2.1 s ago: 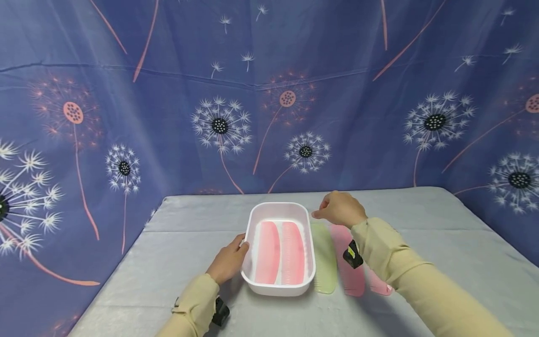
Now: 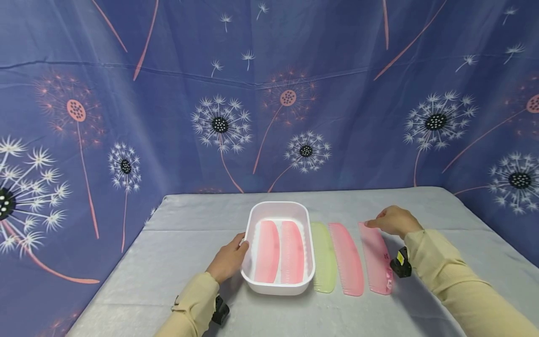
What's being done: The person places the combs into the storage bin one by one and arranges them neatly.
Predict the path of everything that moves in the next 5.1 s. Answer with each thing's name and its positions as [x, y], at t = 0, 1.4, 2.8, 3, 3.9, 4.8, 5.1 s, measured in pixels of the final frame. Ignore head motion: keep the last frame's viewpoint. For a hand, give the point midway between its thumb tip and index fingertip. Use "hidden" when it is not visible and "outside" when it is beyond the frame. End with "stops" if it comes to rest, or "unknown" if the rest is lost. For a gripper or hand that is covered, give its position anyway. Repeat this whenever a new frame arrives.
pink comb with floral print: [376, 257] [375, 259] hidden hidden [363, 246] [352, 239] [343, 237]
right hand: [381, 225] [381, 245] unknown

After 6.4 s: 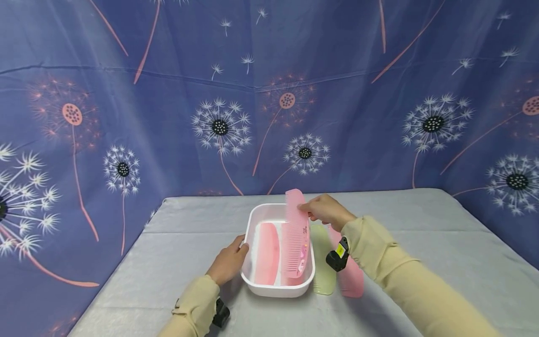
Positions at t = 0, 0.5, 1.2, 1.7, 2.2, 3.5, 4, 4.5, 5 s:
pink comb with floral print: [296, 234] [285, 240] [269, 246] [266, 247] [266, 251] stops
right hand: [305, 214] [295, 220] [281, 230] [277, 229] [276, 233] [300, 204] [318, 206] [339, 213] [348, 224]

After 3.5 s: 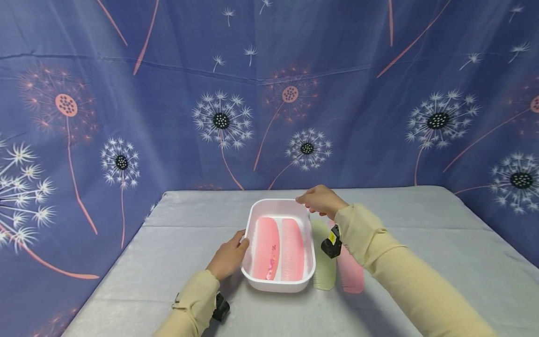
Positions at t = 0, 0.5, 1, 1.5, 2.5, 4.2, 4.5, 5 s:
plain pink comb: [349, 266] [349, 266] [349, 266] [349, 266] [350, 257] [347, 255] [347, 253] [346, 249]
right hand: [302, 201] [321, 203] [342, 210] [351, 222] [352, 238] [353, 237] [352, 236] [353, 230]

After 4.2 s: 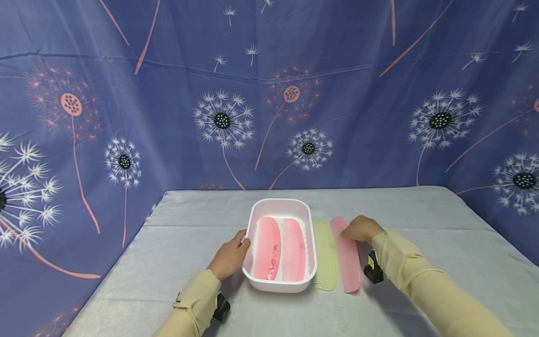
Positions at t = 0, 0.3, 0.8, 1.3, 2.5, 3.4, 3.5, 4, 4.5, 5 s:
plain pink comb: [347, 255] [347, 253] [347, 249] [346, 241] [331, 219] [297, 232] [296, 235] [293, 240] [294, 242] [293, 246]
right hand: [354, 237] [353, 236] [354, 230] [356, 219] [337, 197] [307, 213] [307, 214] [302, 222] stops

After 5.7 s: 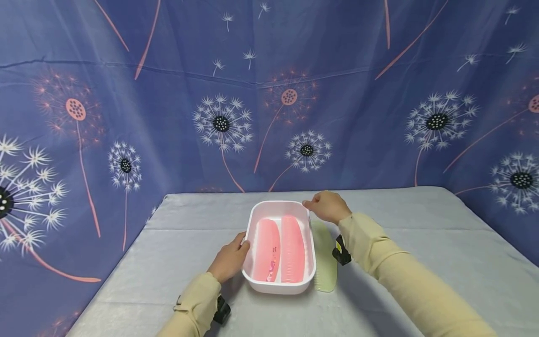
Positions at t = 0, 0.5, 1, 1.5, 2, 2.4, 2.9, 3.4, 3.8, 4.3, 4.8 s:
light green comb: [325, 256] [325, 256] [325, 256] [325, 256] [323, 255] [324, 254] [323, 253] [324, 252] [328, 246] [338, 231] [334, 216]
right hand: [313, 210] [331, 213] [334, 226] [333, 236] [329, 245] [330, 245] [330, 243] [333, 240] [337, 229] [345, 218] [339, 204]

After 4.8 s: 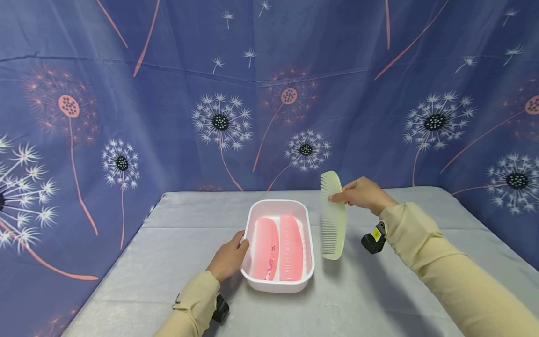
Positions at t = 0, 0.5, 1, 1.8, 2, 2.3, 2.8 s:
light green comb: [333, 215] [312, 212] [285, 224] [264, 241] [263, 243] stops
right hand: [338, 203] [317, 199] [293, 210] [273, 227] [272, 229] [275, 232] [285, 223]

